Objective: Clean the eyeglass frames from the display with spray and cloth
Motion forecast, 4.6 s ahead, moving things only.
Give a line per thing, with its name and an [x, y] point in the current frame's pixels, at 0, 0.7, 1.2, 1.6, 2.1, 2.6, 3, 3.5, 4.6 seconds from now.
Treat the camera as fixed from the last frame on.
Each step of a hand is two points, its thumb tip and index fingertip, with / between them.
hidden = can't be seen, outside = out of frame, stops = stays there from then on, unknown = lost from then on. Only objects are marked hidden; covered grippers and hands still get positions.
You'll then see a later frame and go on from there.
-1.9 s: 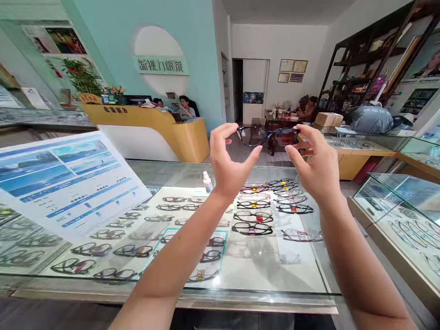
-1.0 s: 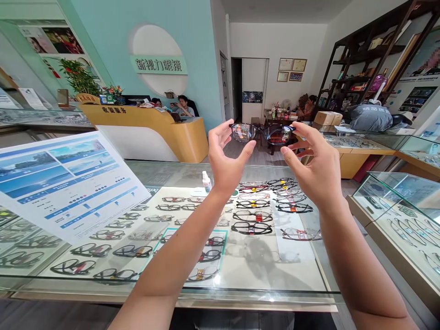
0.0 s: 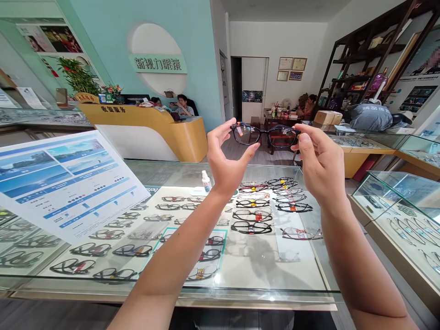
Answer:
dark blue eyeglasses: [265, 135] [266, 137] [265, 135] [266, 136] [270, 143] [260, 184] stops
left hand: [260, 147]/[232, 123] [264, 150]/[233, 126] [259, 147]/[236, 123] [260, 145]/[237, 126] [265, 153]/[237, 133] [254, 192]/[235, 178] [254, 193]/[236, 178] [258, 194]/[242, 176] [261, 194]/[258, 197]
right hand: [303, 136]/[291, 128] [300, 133]/[291, 130] [301, 133]/[291, 132] [301, 133]/[292, 132] [301, 138]/[292, 139] [282, 183]/[276, 180] [280, 182]/[274, 180] [272, 188]/[269, 187] [260, 201]/[255, 195]

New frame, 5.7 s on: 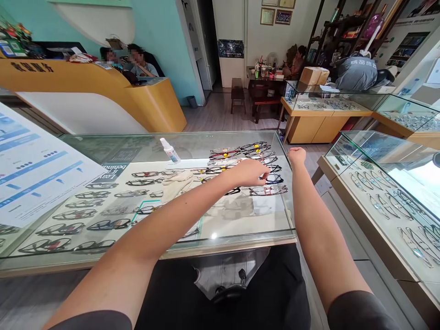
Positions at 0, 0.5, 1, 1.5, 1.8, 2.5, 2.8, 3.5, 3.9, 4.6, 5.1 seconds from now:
black eyeglasses with orange tag: [273, 168] [273, 168] [273, 168] [272, 168] [272, 164] [207, 158] [200, 155] [207, 159] stops
left hand: [264, 181]/[262, 181] [264, 182]/[262, 183] [261, 169]/[262, 171] [264, 168]/[263, 168] [265, 166]/[263, 167] [203, 158]/[202, 162] [197, 155]/[196, 160] [205, 161]/[206, 164] stops

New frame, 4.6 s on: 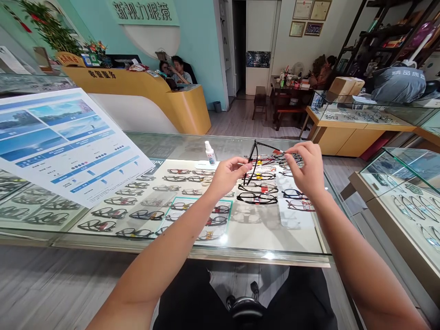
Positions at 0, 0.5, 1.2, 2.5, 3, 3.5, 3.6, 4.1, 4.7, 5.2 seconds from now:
black eyeglasses with orange tag: [254, 162] [257, 164] [261, 169] [260, 166] [263, 166] [260, 167] [266, 164] [275, 156] [263, 165] [257, 170]
small white spray bottle: [210, 152] [210, 152] [210, 152] [210, 152] [210, 152] [210, 152] [210, 152] [210, 152] [231, 163] [241, 169]
left hand: [254, 165]/[249, 166] [258, 168]/[252, 168] [262, 171]/[256, 173] [263, 176]/[256, 175] [258, 170]/[257, 161] [255, 166]/[254, 161] [242, 157]/[241, 155] [216, 158]/[213, 154] [223, 142]/[237, 170] [244, 159]/[247, 173]
right hand: [286, 155]/[285, 156] [284, 158]/[286, 158] [272, 172]/[275, 148] [250, 183]/[252, 175] [255, 176]/[255, 173] [253, 183]/[252, 178] [258, 177]/[255, 171] [273, 164]/[263, 161] [265, 170]/[252, 176] [260, 175]/[247, 184]

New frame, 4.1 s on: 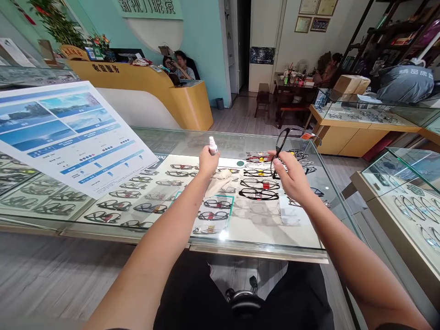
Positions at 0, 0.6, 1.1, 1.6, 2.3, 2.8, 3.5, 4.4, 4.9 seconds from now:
black eyeglasses with orange tag: [278, 152] [266, 161] [260, 166] [275, 156] [279, 153] [279, 153] [282, 151] [281, 153] [276, 158]
small white spray bottle: [213, 148] [235, 158] [244, 164] [251, 167] [213, 142] [209, 149] [205, 147] stops
beige cleaning cloth: [220, 182] [220, 182] [220, 182] [220, 182] [220, 182] [220, 182] [220, 182] [219, 175] [245, 173]
left hand: [219, 154]/[216, 150] [227, 138]/[240, 165] [247, 155]/[250, 168] [254, 162]/[252, 175] [219, 149]/[217, 147] [215, 156]/[213, 153] [224, 153]/[226, 153] [224, 158]/[218, 162] [242, 149]/[239, 157]
right hand: [275, 161]/[266, 157] [267, 166]/[254, 172] [262, 171]/[249, 179] [275, 158]/[260, 159] [281, 155]/[266, 159] [282, 154]/[267, 160] [285, 152]/[270, 152] [283, 153]/[269, 154] [281, 160]/[262, 163]

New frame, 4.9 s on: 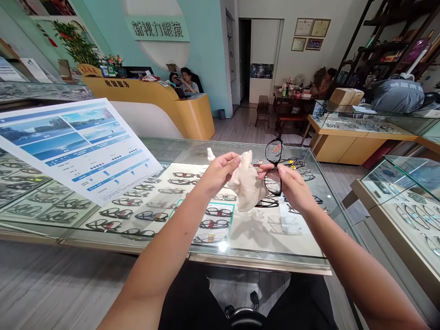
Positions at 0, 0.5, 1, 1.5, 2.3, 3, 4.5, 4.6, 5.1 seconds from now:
black eyeglasses with orange tag: [274, 166] [270, 170] [292, 157] [294, 155] [277, 165] [276, 166] [273, 169] [271, 170] [263, 177]
beige cleaning cloth: [246, 181] [248, 185] [264, 181] [265, 175] [251, 171] [253, 169] [249, 166] stops
left hand: [243, 158]/[240, 165] [250, 162]/[249, 170] [255, 176]/[262, 176] [261, 182]/[266, 176] [255, 165]/[255, 170] [253, 166]/[259, 168] [254, 169]/[253, 166] [253, 167]/[251, 166] [250, 166]/[249, 168]
right hand: [279, 168]/[262, 171] [276, 170]/[258, 175] [298, 154]/[280, 157] [299, 153]/[283, 154] [280, 165]/[264, 170] [277, 168]/[263, 171] [275, 172]/[261, 180] [273, 173]/[259, 182] [264, 180]/[251, 191]

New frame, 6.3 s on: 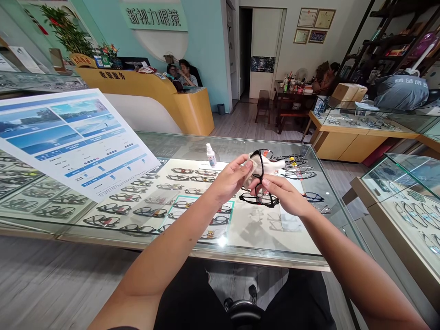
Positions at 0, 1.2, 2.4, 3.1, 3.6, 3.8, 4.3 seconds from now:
black eyeglasses with orange tag: [261, 177] [263, 177] [269, 174] [272, 172] stops
left hand: [255, 163]/[255, 166] [269, 167]/[260, 171] [273, 171]/[264, 165] [272, 171]/[266, 164] [268, 165]/[264, 167] [274, 170]/[264, 167] [274, 172]/[266, 166]
right hand: [262, 180]/[250, 191] [263, 179]/[253, 194] [269, 175]/[262, 191] [272, 173]/[265, 187] [273, 174]/[267, 189] [268, 177]/[261, 191] [272, 173]/[264, 187]

